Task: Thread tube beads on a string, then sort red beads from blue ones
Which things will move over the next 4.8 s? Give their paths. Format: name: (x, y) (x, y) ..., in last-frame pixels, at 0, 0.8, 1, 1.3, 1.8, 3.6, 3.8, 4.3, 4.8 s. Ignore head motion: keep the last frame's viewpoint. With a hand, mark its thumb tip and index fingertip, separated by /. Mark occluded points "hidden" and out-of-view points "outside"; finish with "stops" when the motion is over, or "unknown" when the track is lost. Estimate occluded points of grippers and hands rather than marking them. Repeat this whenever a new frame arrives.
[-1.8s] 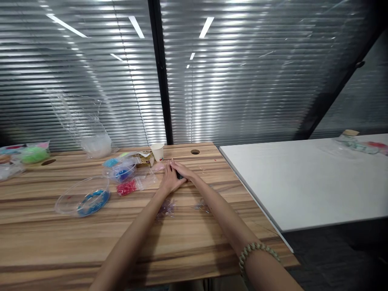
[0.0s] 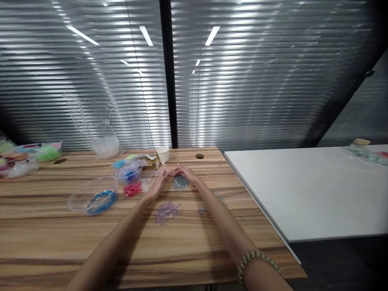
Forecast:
left hand: (169, 173)/(172, 168) (172, 179)/(171, 168) (172, 178)/(172, 168) (172, 178)/(175, 169) (173, 177)/(175, 171) (178, 178)/(177, 169) (184, 193)/(180, 170) (182, 189)/(176, 169) (185, 191)/(177, 169)

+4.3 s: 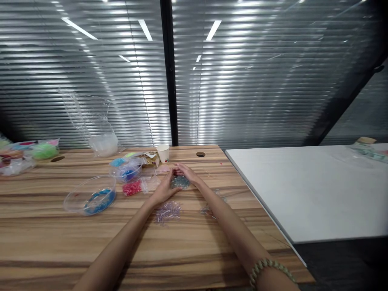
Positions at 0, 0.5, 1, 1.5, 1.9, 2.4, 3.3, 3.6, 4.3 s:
left hand: (182, 188)/(176, 167) (186, 190)/(178, 167) (187, 190)/(180, 170) (190, 188)/(183, 168) (190, 185)/(184, 168) (189, 185)/(184, 168) (189, 185)/(188, 170) stops

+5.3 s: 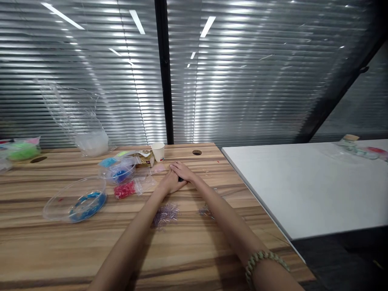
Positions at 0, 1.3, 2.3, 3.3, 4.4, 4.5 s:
left hand: (187, 180)/(183, 167) (185, 179)/(183, 166) (175, 167)/(181, 164) (164, 224)/(161, 196) (193, 219)/(193, 211) (191, 214)/(189, 214)
right hand: (170, 166)/(168, 169) (171, 165)/(169, 166) (179, 162)/(175, 164) (183, 185)/(180, 170) (210, 178)/(203, 176) (208, 182)/(203, 183)

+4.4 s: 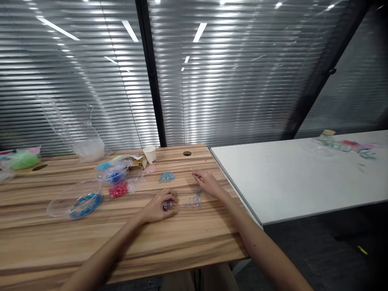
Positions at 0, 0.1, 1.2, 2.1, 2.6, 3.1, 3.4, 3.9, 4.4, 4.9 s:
string threaded with tube beads: (195, 200) (194, 200) (193, 201) (186, 199) (189, 200) (191, 201) (192, 204) (192, 204) (192, 202) (192, 201)
left hand: (178, 211)/(178, 205) (176, 207)/(175, 208) (189, 201)/(186, 202) (178, 190)/(179, 192) (180, 200)/(180, 201) (183, 203)/(183, 199) (189, 209)/(189, 202) (187, 205)/(188, 204) (180, 198)/(182, 199) (167, 185)/(169, 185)
right hand: (195, 176)/(190, 175) (193, 180)/(189, 180) (191, 193)/(186, 198) (183, 194)/(180, 196) (187, 189)/(184, 190) (187, 204)/(185, 202) (189, 208)/(188, 204) (190, 207)/(188, 204) (187, 196)/(186, 199) (186, 190)/(185, 194)

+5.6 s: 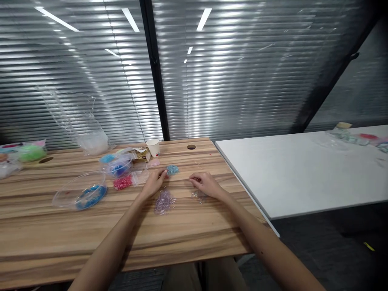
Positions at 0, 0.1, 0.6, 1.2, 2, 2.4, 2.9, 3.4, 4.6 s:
left hand: (168, 171)/(170, 172) (169, 172)/(170, 171) (185, 182)/(187, 185) (191, 195)/(196, 198) (187, 190)/(189, 194) (186, 188)/(190, 191) (186, 188)/(190, 190) (184, 187)/(189, 189) (187, 189)/(193, 186)
right hand: (191, 181)/(189, 184) (192, 180)/(190, 184) (196, 178)/(193, 179) (197, 194)/(194, 194) (196, 189)/(194, 191) (196, 187)/(194, 186) (195, 183)/(193, 185) (190, 183)/(187, 185) (192, 178)/(189, 179)

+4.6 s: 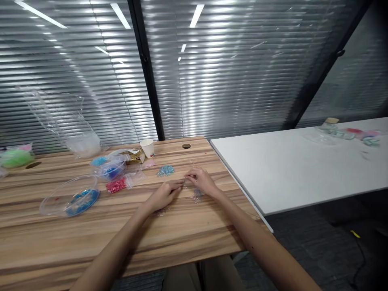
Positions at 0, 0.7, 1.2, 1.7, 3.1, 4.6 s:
left hand: (183, 188)/(188, 185) (174, 181)/(175, 174) (165, 172)/(168, 171) (159, 168)/(164, 173) (163, 171)/(167, 177) (185, 189)/(190, 183)
right hand: (187, 176)/(185, 177) (187, 176)/(185, 177) (189, 174)/(186, 176) (190, 171)/(189, 175) (190, 172)/(189, 176) (198, 166)/(201, 177)

